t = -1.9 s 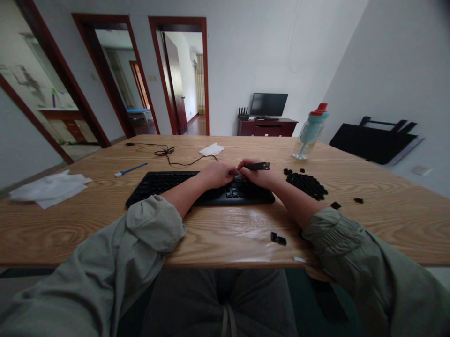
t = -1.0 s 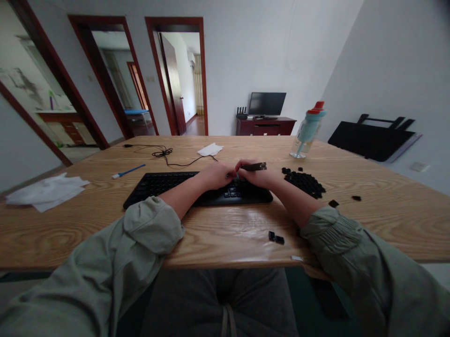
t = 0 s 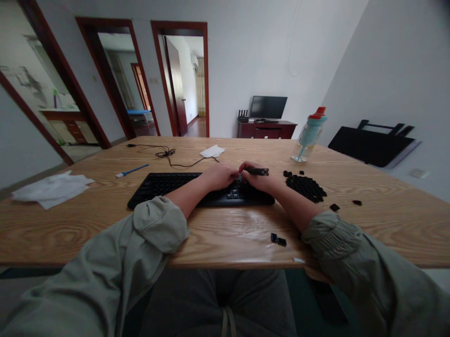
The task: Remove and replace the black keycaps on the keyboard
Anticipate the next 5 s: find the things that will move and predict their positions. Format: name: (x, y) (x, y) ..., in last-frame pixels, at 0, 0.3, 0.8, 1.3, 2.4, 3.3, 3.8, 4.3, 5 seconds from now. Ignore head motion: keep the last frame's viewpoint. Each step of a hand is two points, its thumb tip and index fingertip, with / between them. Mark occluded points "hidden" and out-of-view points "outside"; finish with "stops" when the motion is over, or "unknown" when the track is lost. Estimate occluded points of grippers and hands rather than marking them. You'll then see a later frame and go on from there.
black pen-shaped tool: (257, 171) (256, 177) (256, 172) (256, 178) (290, 159) (290, 158) (287, 161) (282, 164) (283, 164)
left hand: (234, 178)/(236, 180) (233, 179)/(236, 182) (232, 179)/(234, 181) (233, 180)/(235, 185) (235, 182)/(240, 179) (226, 176)/(230, 174) (219, 185)/(223, 181) unknown
right hand: (243, 173)/(240, 174) (243, 178)/(239, 177) (243, 173)/(240, 173) (242, 179)/(239, 178) (267, 156)/(265, 156) (267, 156)/(265, 157) (264, 160)/(262, 161) (261, 162)/(259, 163) (262, 163)/(259, 163)

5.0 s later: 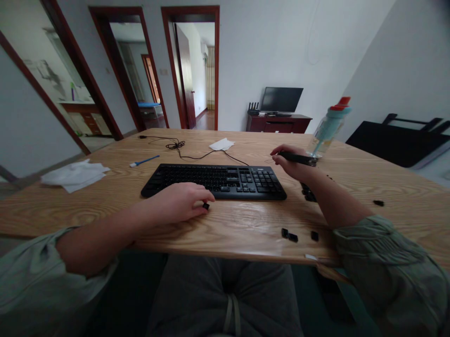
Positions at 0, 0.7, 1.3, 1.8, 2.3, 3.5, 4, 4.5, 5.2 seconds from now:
black pen-shaped tool: (297, 158) (300, 156) (301, 156) (303, 156) (303, 156) (298, 158) (300, 157) (302, 156) (227, 219)
black keycap: (206, 206) (214, 207) (241, 166) (240, 167) (239, 165) hidden hidden hidden hidden
left hand: (205, 209)/(212, 205) (212, 209)/(219, 211) (246, 171)/(245, 171) (244, 171)/(247, 171) (246, 171)/(247, 171) (237, 173)/(249, 175) (236, 168)/(248, 170) (236, 168)/(249, 170) (191, 217)/(197, 214)
right hand: (274, 157)/(271, 157) (275, 156)/(272, 154) (277, 154)/(273, 154) (277, 153)/(274, 153) (277, 154)/(274, 154) (274, 157)/(271, 157) (276, 156)/(273, 156) (277, 155)/(273, 154) (244, 221)/(245, 219)

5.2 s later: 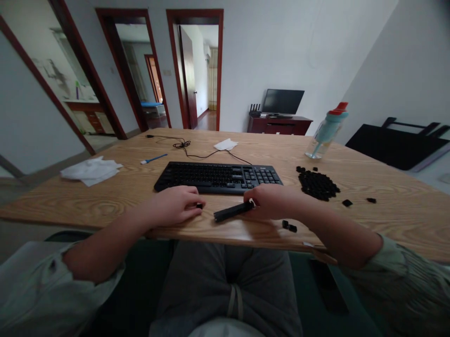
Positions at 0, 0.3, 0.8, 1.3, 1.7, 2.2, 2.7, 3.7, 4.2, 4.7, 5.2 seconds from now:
black keycap: (199, 206) (194, 197) (251, 238) (361, 224) (358, 211) hidden hidden hidden hidden hidden hidden
black keycap: hidden hidden (339, 215) (339, 215) (339, 215) (337, 214) (347, 203) (335, 220) stops
black keycap: hidden hidden hidden hidden hidden hidden hidden (326, 194) (329, 185) (314, 184) (303, 195)
left hand: (201, 208)/(205, 206) (206, 201)/(207, 200) (248, 232)/(240, 227) (213, 277)/(217, 268) (193, 277)/(194, 258) stops
right hand: (249, 213)/(249, 211) (255, 208)/(250, 200) (258, 253)/(248, 231) (351, 232)/(349, 226) (357, 213)/(353, 209) (339, 217)/(331, 211) (344, 201)/(333, 204) (329, 199)/(325, 198) (335, 193)/(335, 187) (319, 178)/(317, 184) (303, 190)/(303, 196)

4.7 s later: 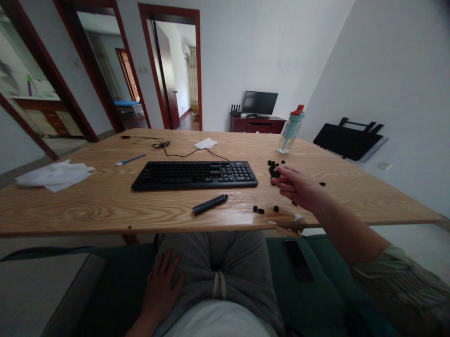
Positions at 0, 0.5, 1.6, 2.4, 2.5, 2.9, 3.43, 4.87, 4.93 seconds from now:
black keycap: (276, 174) (270, 184) (268, 195) stops
black keycap: hidden hidden (290, 181) (284, 191) (284, 192) (283, 193) (278, 192) stops
right hand: (277, 168)/(278, 173) (267, 180)/(269, 185) (292, 182)/(291, 182) (282, 190)/(285, 193) (282, 190)/(285, 194) (280, 193)/(282, 195) (277, 190)/(278, 192) (274, 190)/(272, 189) (274, 190)/(273, 190)

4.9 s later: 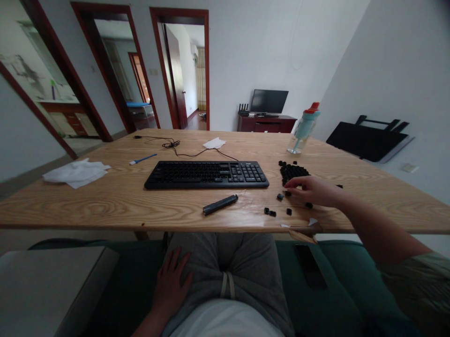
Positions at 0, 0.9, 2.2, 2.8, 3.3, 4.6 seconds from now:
wide black keycap: hidden hidden (201, 214) (208, 202) (180, 202) (223, 164)
left hand: (186, 271)/(188, 254) (185, 272)/(187, 255) (199, 219)/(203, 212) (200, 208)/(202, 202) (176, 206)/(181, 202) (223, 169)/(228, 151)

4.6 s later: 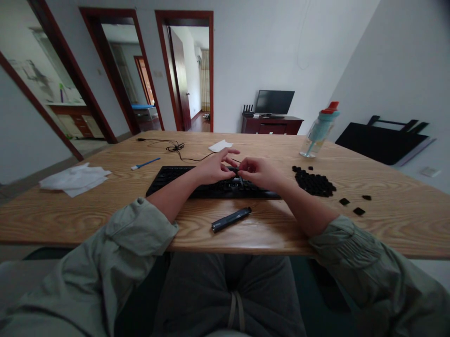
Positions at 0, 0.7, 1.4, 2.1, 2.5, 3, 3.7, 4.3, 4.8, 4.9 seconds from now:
wide black keycap: (233, 170) (234, 181) stops
left hand: (234, 176)/(239, 155) (227, 187)/(229, 184) (228, 185)/(231, 185) (226, 187)/(231, 188) (225, 187)/(231, 188) (231, 191)/(237, 190) (221, 187)/(229, 188) (230, 192)/(235, 190) (222, 185)/(229, 183) (223, 188)/(231, 186)
right hand: (238, 173)/(239, 174) (240, 182)/(240, 184) (239, 181)/(240, 185) (239, 184)/(240, 188) (241, 184)/(241, 188) (269, 155)/(263, 154) (247, 189)/(240, 190) (248, 181)/(242, 181) (246, 187)/(239, 186) (245, 187)/(238, 187)

